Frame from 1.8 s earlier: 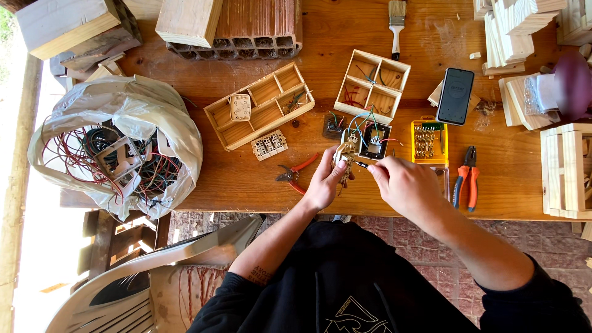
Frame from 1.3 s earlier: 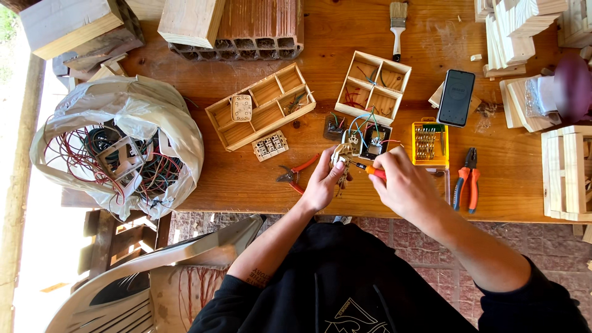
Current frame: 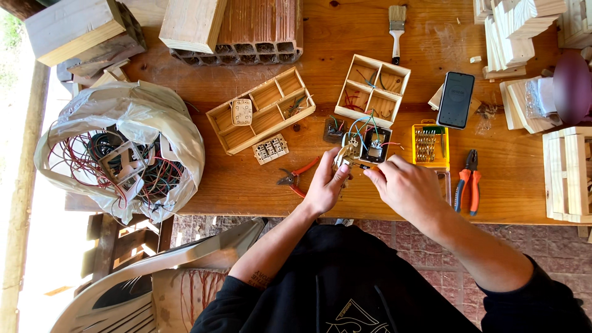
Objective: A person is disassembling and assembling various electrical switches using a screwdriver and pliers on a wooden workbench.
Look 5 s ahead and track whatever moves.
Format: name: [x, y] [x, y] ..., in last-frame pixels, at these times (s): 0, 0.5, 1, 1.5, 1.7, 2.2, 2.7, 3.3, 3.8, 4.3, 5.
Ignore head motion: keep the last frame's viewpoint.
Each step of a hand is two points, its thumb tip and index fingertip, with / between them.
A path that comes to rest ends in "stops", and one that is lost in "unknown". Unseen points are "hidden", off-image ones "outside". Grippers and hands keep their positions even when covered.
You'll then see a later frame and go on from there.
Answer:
white triple switch module: [345, 160] [346, 159] [346, 157] [346, 157] [346, 157] [346, 158] [325, 148] [322, 163] [336, 168] [334, 164] [331, 167]
small red and yellow screwdriver: [366, 167] [373, 171] [369, 168] [367, 167] [371, 171] [363, 169] [359, 170] [350, 172] [362, 171] [365, 175] [365, 175]
red-handled cutting pliers: [295, 178] [295, 178] [295, 178] [295, 178] [295, 178] [295, 178] [295, 178] [295, 178] [295, 178] [291, 178] [268, 185]
left hand: [345, 165]/[346, 150] [347, 163]/[349, 147] [349, 164]/[349, 147] [350, 164]/[349, 148] [349, 164]/[349, 147] [348, 165]/[348, 149] [324, 145]/[328, 133] [314, 154]/[317, 150] [337, 163]/[330, 160] [309, 185]/[303, 182] [205, 230]/[205, 225]
right hand: [370, 172]/[382, 174] [373, 178]/[380, 169] [368, 174]/[376, 169] [367, 173]/[370, 168] [370, 178]/[372, 167] [367, 171]/[373, 193] [361, 169]/[359, 187] [348, 177]/[350, 169] [363, 177]/[367, 170] [318, 191]/[323, 172] [289, 194]/[293, 175]

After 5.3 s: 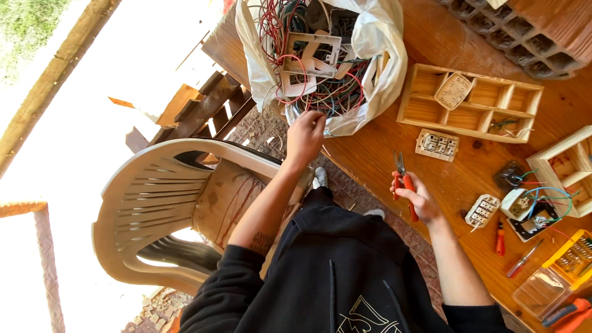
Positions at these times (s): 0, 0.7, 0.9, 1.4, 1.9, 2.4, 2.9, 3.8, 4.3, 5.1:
red-handled cutting pliers: [402, 179] [359, 150] [362, 136] [321, 105] [278, 86] [281, 90] [276, 97] [279, 106] [279, 106] [275, 109]
light blue wire: hidden hidden [321, 101] [289, 97] [268, 77] [259, 72] [259, 101] [265, 125] [265, 127] [266, 131]
left hand: [322, 117]/[324, 115] [330, 105]/[325, 110] [326, 113]/[320, 117] [283, 80]/[279, 90] [266, 60]/[255, 80] [250, 78]/[243, 98] [251, 118]/[256, 128] [258, 149]/[263, 155] [259, 151]/[263, 159] [262, 156]/[266, 163]
right hand: [396, 191]/[395, 175] [363, 171]/[365, 150] [369, 157]/[367, 139] [352, 116]/[320, 128] [299, 94]/[281, 108] [296, 99]/[284, 113] [290, 103]/[284, 115] [294, 128]/[296, 123] [295, 127]/[297, 124] [292, 128]/[296, 128]

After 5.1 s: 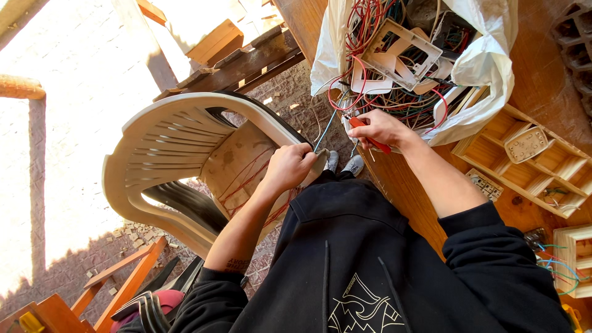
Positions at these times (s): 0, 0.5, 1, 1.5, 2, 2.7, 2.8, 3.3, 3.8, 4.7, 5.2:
red-handled cutting pliers: [357, 124] [355, 126] [355, 123] [354, 119] [351, 122] [350, 154] [363, 147] [446, 170] [483, 266] [471, 304] [458, 285]
light blue wire: [326, 130] [324, 131] [323, 131] [322, 131] [318, 132] [304, 131] [319, 135] [386, 162] [451, 233] [499, 268] [490, 260]
left hand: [312, 156]/[313, 162] [311, 157]/[310, 163] [310, 158]/[310, 163] [310, 160]/[309, 166] [301, 159]/[301, 164] [287, 161]/[292, 166] [293, 166]/[301, 173] [353, 178]/[352, 189] [426, 227]/[411, 232] [507, 265]/[503, 259] [505, 252]/[502, 247]
right hand: [351, 136]/[354, 135] [350, 136]/[356, 141] [347, 133]/[356, 140] [351, 117]/[346, 130] [359, 111]/[341, 136] [339, 174]/[331, 167] [342, 163]/[342, 158] [424, 161]/[435, 160] [460, 252]/[467, 251] [469, 294]/[464, 294] [459, 274]/[453, 274]

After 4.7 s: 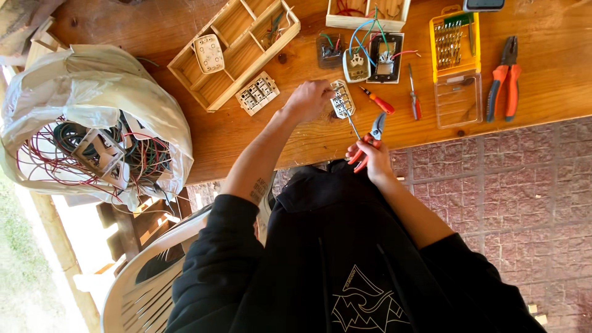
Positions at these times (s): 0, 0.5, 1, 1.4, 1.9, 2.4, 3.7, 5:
red-handled cutting pliers: [370, 141] [356, 140] [357, 139] [359, 140] [364, 142] [334, 152] [315, 138] [350, 145]
light blue wire: [337, 104] [332, 106] [332, 106] [333, 107] [343, 134] [327, 111] [296, 122] [329, 134]
left hand: [332, 98]/[330, 97] [325, 91]/[323, 91] [326, 90]/[325, 91] [325, 93]/[326, 96] [330, 130]/[333, 122] [312, 117]/[312, 114] [292, 124]/[294, 122] [335, 140]/[334, 138]
right hand: [356, 141]/[359, 143] [343, 138]/[346, 140] [343, 138]/[347, 139] [345, 139]/[347, 141] [351, 145]/[353, 149] [321, 162]/[322, 164] [306, 147]/[307, 146] [336, 149]/[337, 158]

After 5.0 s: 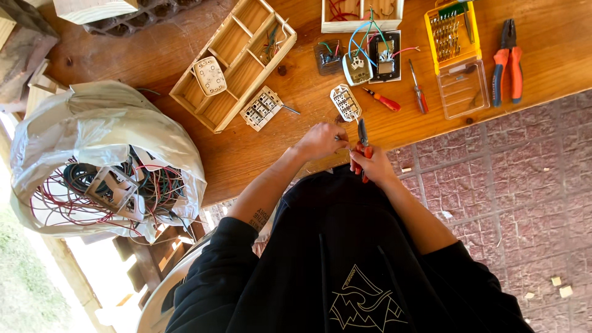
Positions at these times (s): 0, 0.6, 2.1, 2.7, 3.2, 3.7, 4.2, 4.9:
red-handled cutting pliers: [364, 149] [367, 134] [371, 133] [332, 152] [323, 154] [325, 155] [325, 156] [329, 160]
light blue wire: [341, 140] [344, 109] [351, 128] [315, 121] [302, 130] [307, 135] [307, 136] [317, 143]
left hand: [348, 145]/[347, 143] [334, 104]/[334, 99] [349, 129]/[350, 123] [301, 141]/[301, 141] [290, 148]/[290, 148] [295, 153]/[294, 153] [295, 153]/[294, 152] [300, 156]/[306, 155]
right hand: [349, 154]/[352, 162] [353, 133]/[353, 138] [351, 132]/[350, 134] [321, 173]/[327, 164] [318, 175]/[321, 167] [317, 178]/[321, 169] [317, 178]/[322, 171] [322, 180]/[322, 172]

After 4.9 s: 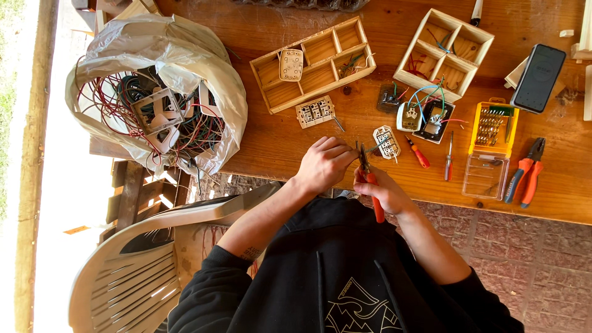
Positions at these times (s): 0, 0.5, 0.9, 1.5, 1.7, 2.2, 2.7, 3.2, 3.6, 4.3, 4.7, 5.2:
light blue wire: [372, 150] [371, 142] [372, 151] [372, 151] [373, 138] [373, 142] [377, 137] [375, 140] [375, 140] [377, 144] stops
left hand: [352, 154]/[356, 156] [353, 153]/[354, 153] [353, 149]/[350, 157] [349, 152]/[348, 156] [354, 150]/[347, 153] [361, 149]/[350, 147] [359, 145]/[350, 157] [356, 142]/[353, 154] [356, 145]/[355, 142] [355, 143]/[352, 157] [354, 146]/[351, 166] [357, 149]/[353, 167]
right hand: [353, 187]/[353, 182] [350, 185]/[352, 181] [348, 189]/[354, 181] [349, 185]/[356, 180] [350, 190]/[356, 181] [351, 190]/[356, 183] [352, 191]/[359, 183] [352, 192]/[359, 183] [352, 191]/[359, 183] [351, 193]/[359, 185] [350, 200]/[355, 187] [351, 205]/[354, 189]

